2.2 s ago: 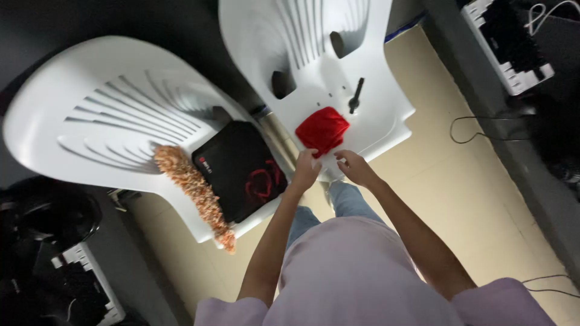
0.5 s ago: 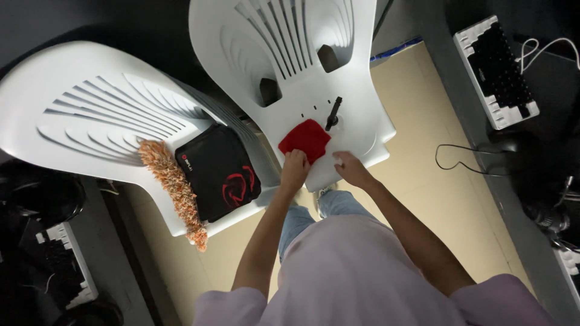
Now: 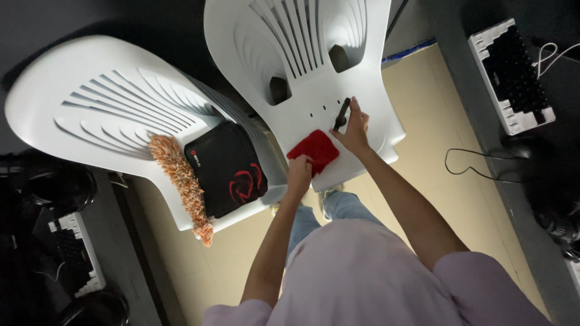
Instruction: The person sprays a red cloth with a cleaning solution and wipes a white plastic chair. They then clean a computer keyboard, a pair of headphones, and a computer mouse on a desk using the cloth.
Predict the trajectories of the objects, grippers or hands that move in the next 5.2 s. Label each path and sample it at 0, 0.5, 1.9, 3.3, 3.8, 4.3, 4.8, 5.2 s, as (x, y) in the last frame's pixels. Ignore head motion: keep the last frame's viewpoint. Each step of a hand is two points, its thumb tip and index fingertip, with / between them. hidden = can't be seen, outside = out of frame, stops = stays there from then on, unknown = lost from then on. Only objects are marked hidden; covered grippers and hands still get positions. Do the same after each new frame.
red cloth: (314, 150) (314, 153) (309, 222) outside outside outside outside outside
clear spray bottle with black trigger: (341, 122) (345, 133) (322, 296) outside outside outside outside outside
left hand: (309, 163)/(310, 161) (305, 156)/(300, 154) (306, 210)/(311, 201) (448, 318)/(444, 307) outside outside outside outside
right hand: (330, 132)/(354, 99) (336, 136)/(349, 113) (320, 265)/(319, 259) outside outside outside outside outside

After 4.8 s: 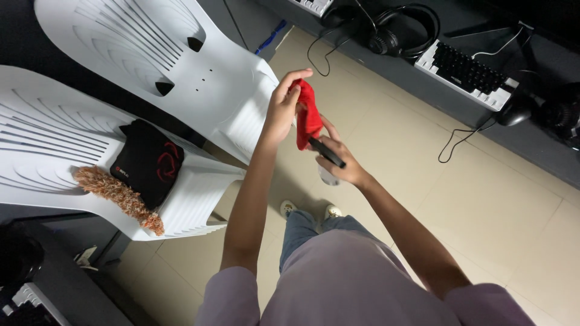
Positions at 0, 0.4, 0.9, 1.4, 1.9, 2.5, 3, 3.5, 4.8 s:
red cloth: (307, 115) (316, 121) (313, 109) (299, 78) (318, 105) (332, 131) (337, 136) (312, 129) (289, 120)
clear spray bottle with black trigger: (329, 166) (351, 147) (361, 163) (361, 158) (366, 133) (362, 137) (374, 143) (385, 150) (349, 148)
left hand: (300, 87)/(310, 74) (308, 120)/(302, 110) (312, 88)/(306, 89) (297, 51)/(294, 42) (319, 76)/(321, 72) (333, 129)/(329, 123) (323, 124)/(321, 126) (307, 110)/(299, 102) (293, 79)/(288, 81)
right hand: (323, 161)/(313, 151) (339, 133)/(332, 122) (342, 156)/(338, 149) (350, 156)/(343, 144) (352, 138)/(339, 122) (349, 139)/(344, 131) (366, 139)/(359, 117) (370, 149)/(361, 133) (339, 149)/(329, 140)

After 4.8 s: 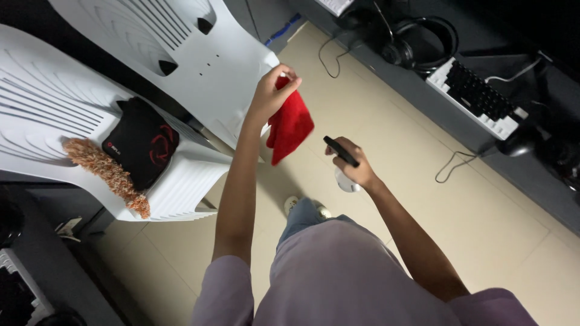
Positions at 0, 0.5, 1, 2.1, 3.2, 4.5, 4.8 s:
red cloth: (290, 122) (263, 60) (223, 9) outside outside outside outside
clear spray bottle with black trigger: (346, 169) (317, 138) (257, 63) (224, 30) (211, 60) stops
left hand: (300, 81)/(294, 82) (253, 40)/(251, 23) outside outside outside outside outside
right hand: (337, 160)/(329, 148) (311, 130)/(305, 123) (254, 57)/(247, 42) (218, 34)/(218, 19) (241, 15)/(238, 18) outside outside

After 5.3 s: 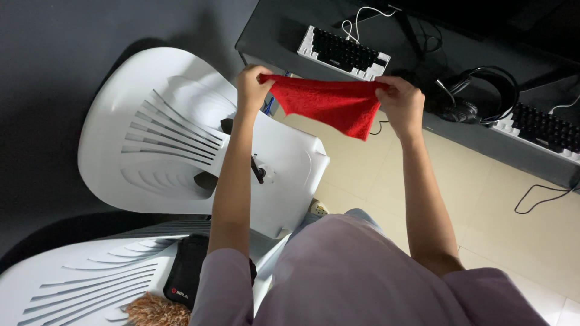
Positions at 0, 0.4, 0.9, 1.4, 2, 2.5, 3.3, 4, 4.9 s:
red cloth: (326, 103) (326, 99) (338, 103) (327, 111) (333, 116) (323, 142) (344, 134) (333, 38) (317, 65)
white keyboard with black keys: (344, 53) (344, 53) (344, 53) (344, 53) (344, 53) (344, 53) (344, 53) (343, 54) (348, 87)
left hand: (272, 81)/(270, 73) (270, 80)/(271, 72) (283, 80)/(284, 79) (330, 101)/(328, 88) (313, 103)/(310, 95) (317, 132)/(334, 127) (339, 125)/(339, 111) (312, 46)/(298, 39) (296, 82)/(311, 85)
right hand: (379, 89)/(380, 76) (381, 95)/(385, 81) (397, 79)/(398, 83) (349, 100)/(339, 91) (339, 103)/(339, 104) (323, 168)/(325, 167) (348, 111)/(351, 105) (339, 59)/(340, 42) (318, 82)/(322, 56)

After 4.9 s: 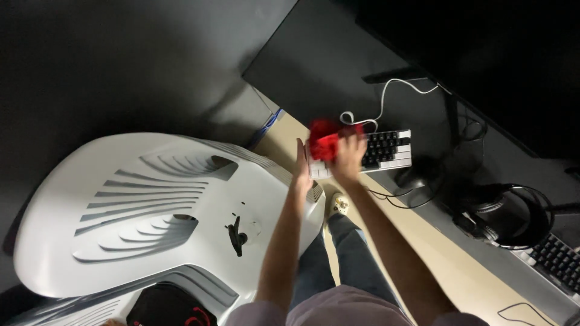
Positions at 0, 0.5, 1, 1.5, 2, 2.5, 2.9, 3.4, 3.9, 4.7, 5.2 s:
red cloth: (328, 139) (378, 138) (364, 148) (315, 167) (313, 176) (388, 127) (303, 168) (389, 126) (428, 143) (390, 163) (363, 145)
white keyboard with black keys: (361, 154) (355, 162) (345, 168) (352, 157) (350, 155) (350, 161) (346, 155) (341, 160) (348, 165) (368, 155) (341, 166)
left hand: (302, 142)/(319, 144) (310, 157)/(325, 149) (298, 159)/(315, 154) (313, 168)/(315, 156) (311, 168)/(314, 155) (309, 161)/(315, 152) (294, 165)/(306, 157) (299, 164)/(304, 158) (284, 163)/(298, 160) (376, 153)/(372, 127) (343, 161)/(340, 144)
right hand: (326, 157)/(337, 134) (376, 155)/(390, 141) (365, 162)/(375, 158) (321, 183)/(329, 162) (323, 195)/(330, 173) (383, 144)/(398, 133) (312, 191)/(320, 168) (392, 138)/(400, 132) (406, 159)/(411, 139) (377, 189)/(393, 172) (362, 154)/(375, 134)

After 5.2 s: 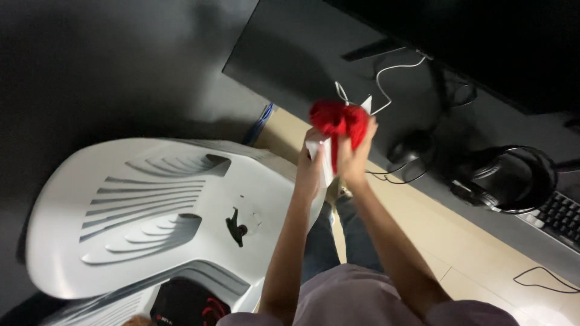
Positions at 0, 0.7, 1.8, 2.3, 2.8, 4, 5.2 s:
red cloth: (341, 125) (353, 117) (368, 105) (327, 145) (381, 111) (413, 122) (408, 194)
white keyboard with black keys: (326, 149) (322, 145) (322, 138) (337, 133) (359, 128) (352, 110) (348, 106)
left hand: (323, 144)/(321, 127) (322, 166)/(299, 126) (303, 136)/(294, 121) (302, 135)/(308, 128) (378, 168)/(338, 97) (396, 156)/(404, 108) (420, 161)/(420, 134)
right hand: (341, 134)/(351, 112) (351, 132)/(359, 114) (359, 119)/(371, 111) (332, 167)/(335, 142) (380, 111)/(381, 105) (411, 125)/(404, 119) (414, 190)/(412, 198)

